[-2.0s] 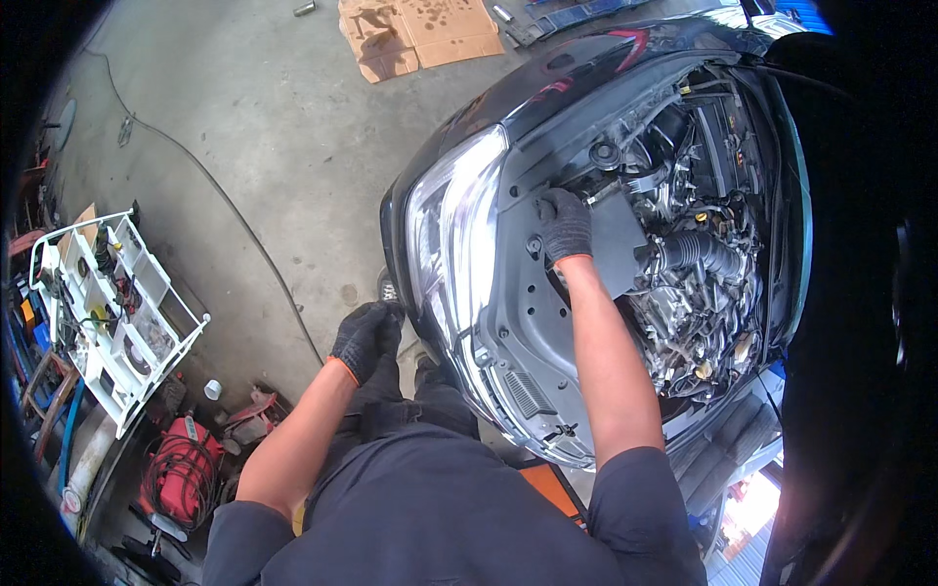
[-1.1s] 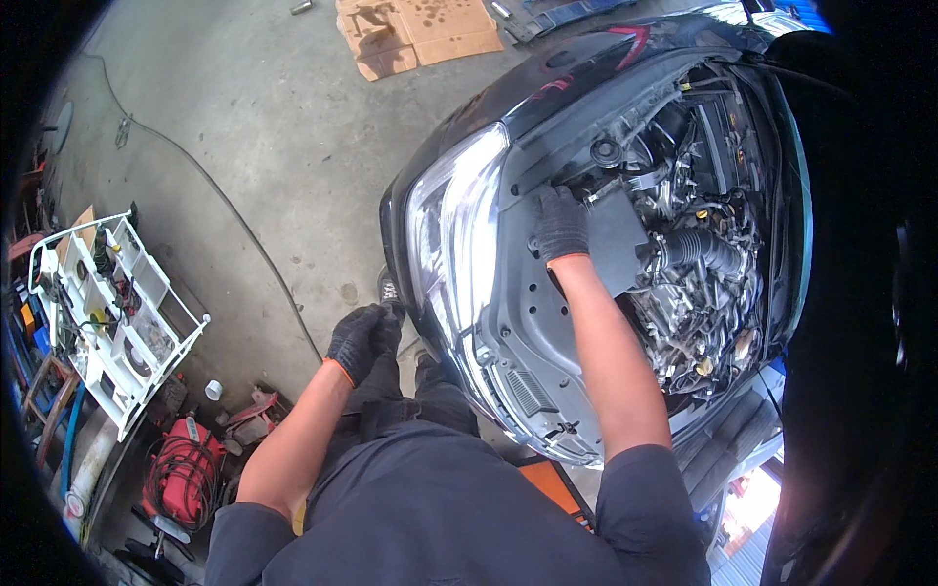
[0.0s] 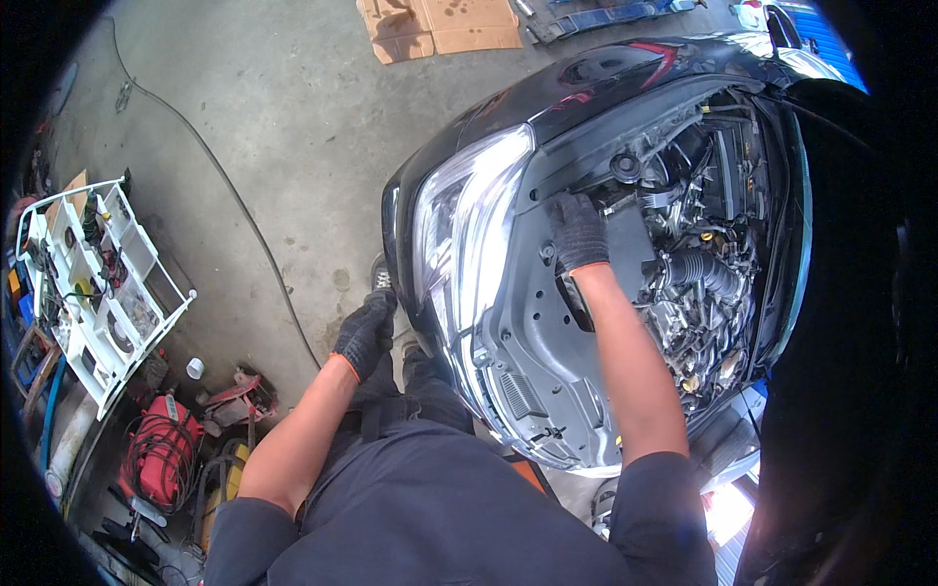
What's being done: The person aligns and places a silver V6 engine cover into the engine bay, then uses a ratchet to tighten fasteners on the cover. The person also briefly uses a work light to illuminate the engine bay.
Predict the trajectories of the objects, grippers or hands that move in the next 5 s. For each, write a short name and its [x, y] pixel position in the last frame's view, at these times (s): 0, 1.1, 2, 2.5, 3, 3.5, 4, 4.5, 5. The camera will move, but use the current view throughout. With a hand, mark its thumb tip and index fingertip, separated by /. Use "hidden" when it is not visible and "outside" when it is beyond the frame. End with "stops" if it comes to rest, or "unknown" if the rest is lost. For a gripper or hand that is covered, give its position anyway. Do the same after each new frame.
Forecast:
black plastic push clip: hidden hidden hidden hidden hidden hidden [468, 416] [485, 383] [485, 359]
left hand: [383, 305]/[394, 306] [384, 308]/[396, 307] [422, 310]/[434, 312] [479, 377]/[485, 378] [461, 426]/[468, 422] [457, 440]/[462, 437] [464, 418]/[468, 411] [476, 379]/[470, 386] [476, 370]/[471, 367]
right hand: [554, 207]/[559, 203] [558, 209]/[557, 201] [535, 255]/[535, 255] [484, 410]/[498, 401] [467, 459]/[477, 449] [459, 457]/[468, 451] [472, 446]/[483, 435] [490, 397]/[495, 390] [491, 367]/[497, 358]

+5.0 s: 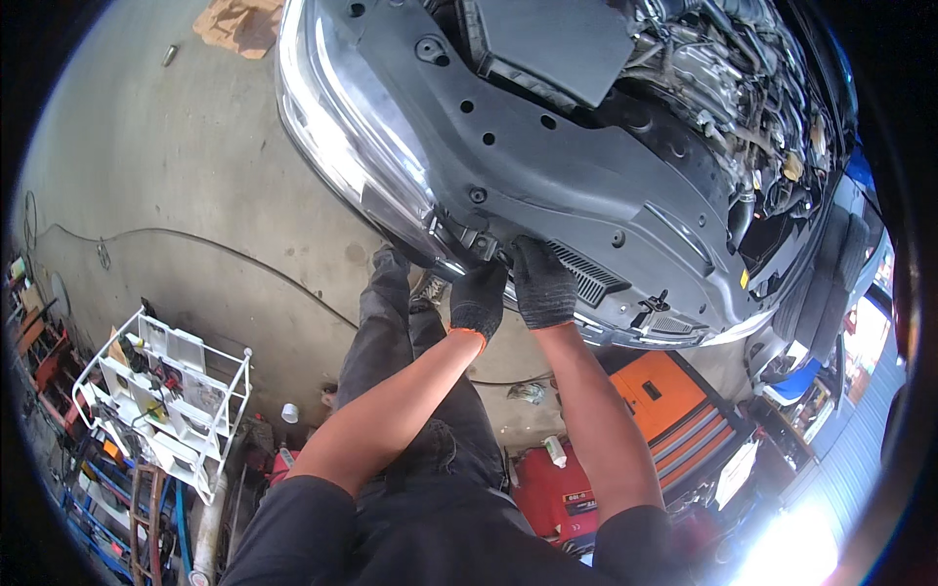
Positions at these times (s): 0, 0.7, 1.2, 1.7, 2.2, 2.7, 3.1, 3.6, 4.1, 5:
left hand: [502, 268]/[500, 268] [506, 272]/[504, 270] [507, 272]/[510, 267] [501, 280]/[501, 276] [474, 273]/[486, 285] [484, 296]/[532, 317] [545, 375]/[571, 363] [572, 370]/[586, 361] [571, 374]/[585, 370] [543, 365]/[564, 360]
right hand: [517, 255]/[519, 240] [527, 256]/[523, 243] [519, 256]/[524, 246] [518, 254]/[526, 246] [519, 266]/[518, 240] [506, 379]/[513, 356] [561, 403]/[567, 396] [561, 455]/[574, 450] [531, 446]/[555, 423] [571, 416]/[581, 414]

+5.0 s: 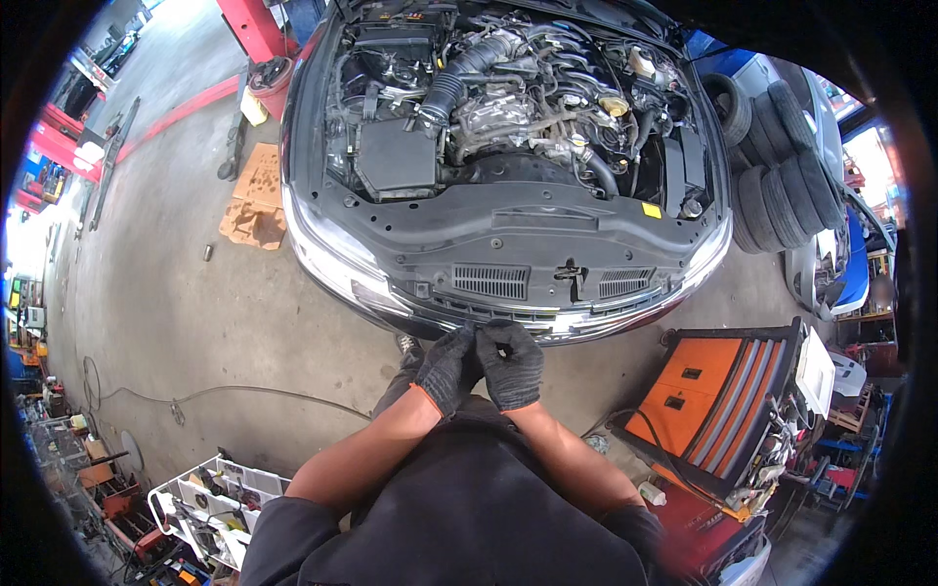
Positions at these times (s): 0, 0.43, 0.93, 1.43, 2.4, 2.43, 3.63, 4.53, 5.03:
black plastic push clip: [476, 325] [475, 325] [464, 312] [463, 280] [504, 249] [504, 249] hidden hidden hidden
left hand: [464, 325]/[485, 322] [467, 326]/[486, 323] [454, 319]/[474, 318] [463, 296]/[469, 304] [369, 318]/[381, 334] [370, 318]/[384, 333] [373, 319]/[386, 330] [369, 327]/[379, 337] [367, 328]/[376, 339]
right hand: [482, 337]/[487, 332] [482, 335]/[486, 330] [469, 327]/[472, 319] [470, 300]/[471, 288] [509, 257]/[508, 251] stops

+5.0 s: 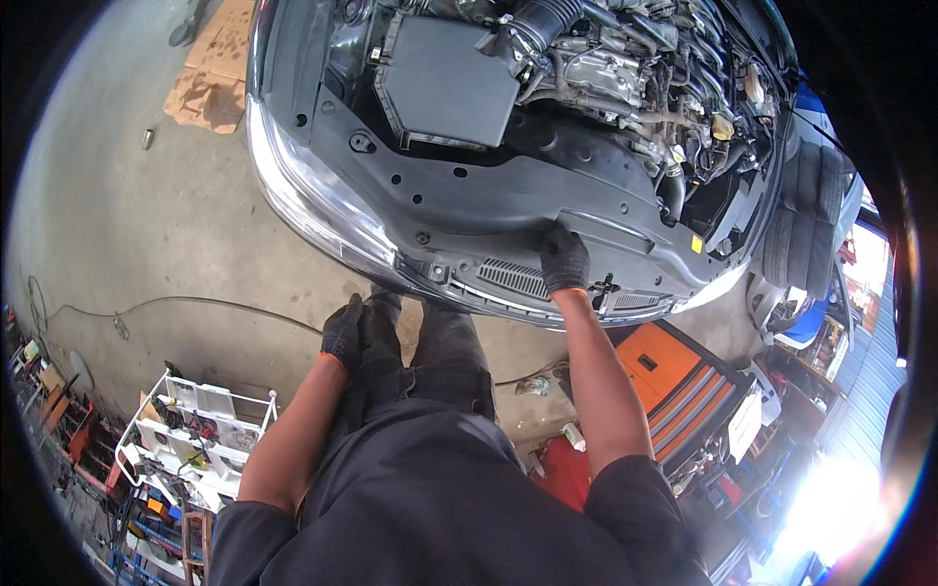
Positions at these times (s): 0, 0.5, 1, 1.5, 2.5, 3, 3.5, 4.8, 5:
left hand: [356, 294]/[366, 311] [355, 295]/[367, 310] [356, 294]/[368, 311] [350, 295]/[366, 311] [406, 289]/[412, 303] [453, 285]/[456, 269] [456, 268]/[485, 262] [561, 370]/[582, 371] [573, 380]/[587, 375]
right hand: [545, 242]/[548, 232] [547, 245]/[548, 240] [546, 243]/[546, 240] [544, 243]/[547, 238] [543, 248]/[547, 238] [542, 253]/[541, 240] [480, 321]/[491, 304] [572, 415]/[581, 407] [578, 415]/[588, 407]

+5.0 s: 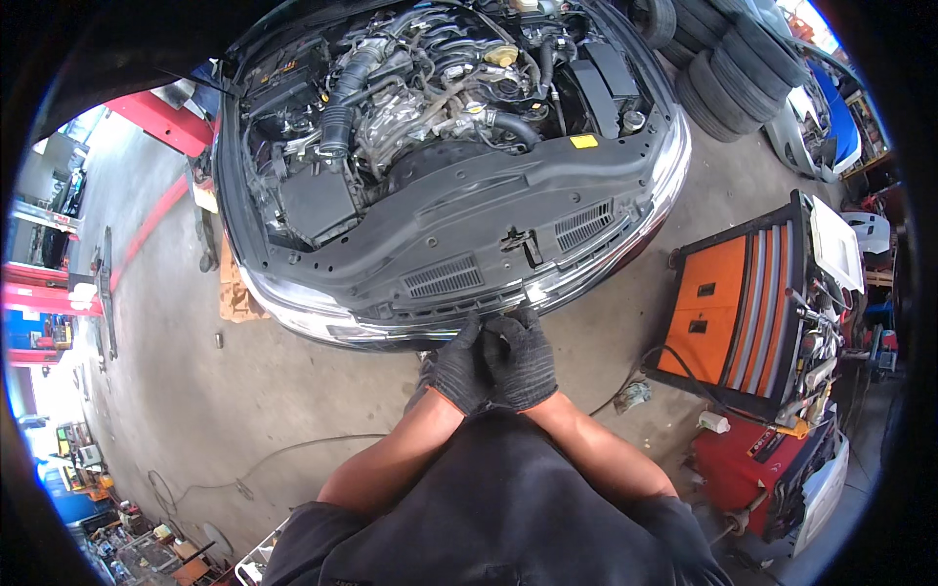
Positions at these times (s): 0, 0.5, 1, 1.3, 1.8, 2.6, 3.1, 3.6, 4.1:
black plastic push clip: [482, 324] [497, 335] [492, 342] [500, 345] [495, 297] [503, 264] hidden hidden hidden
left hand: [472, 314]/[500, 307] [482, 325]/[509, 319] [482, 336]/[504, 331] [497, 343]/[502, 354] [507, 305]/[512, 321] [485, 299]/[483, 295] [490, 304]/[489, 294] stops
right hand: [487, 339]/[490, 326] [499, 348]/[497, 331] [498, 356]/[495, 340] [510, 359]/[504, 347] [515, 313]/[507, 305] [523, 273]/[519, 265] stops

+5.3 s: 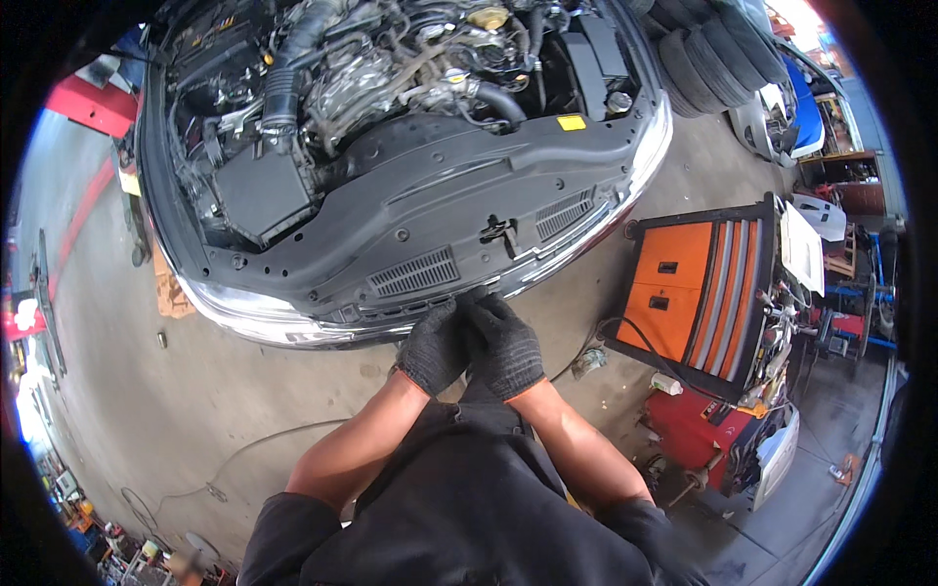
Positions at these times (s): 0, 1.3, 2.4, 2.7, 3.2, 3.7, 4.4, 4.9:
black plastic push clip: hidden hidden [600, 238] [610, 234] [613, 241] [594, 225] [556, 186] [556, 185]
left hand: [456, 308]/[480, 293] [570, 312]/[573, 308] [595, 237]/[597, 240] [614, 252]/[604, 243] [614, 250]/[612, 255] [592, 225]/[594, 233] [551, 241]/[557, 249] [554, 257]/[559, 259]
right hand: [473, 327]/[467, 307] [592, 327]/[588, 318] [615, 248]/[608, 237] [625, 237]/[616, 228] [624, 244]/[617, 237] [602, 228]/[594, 222] [560, 185]/[553, 180] [562, 183]/[557, 179]

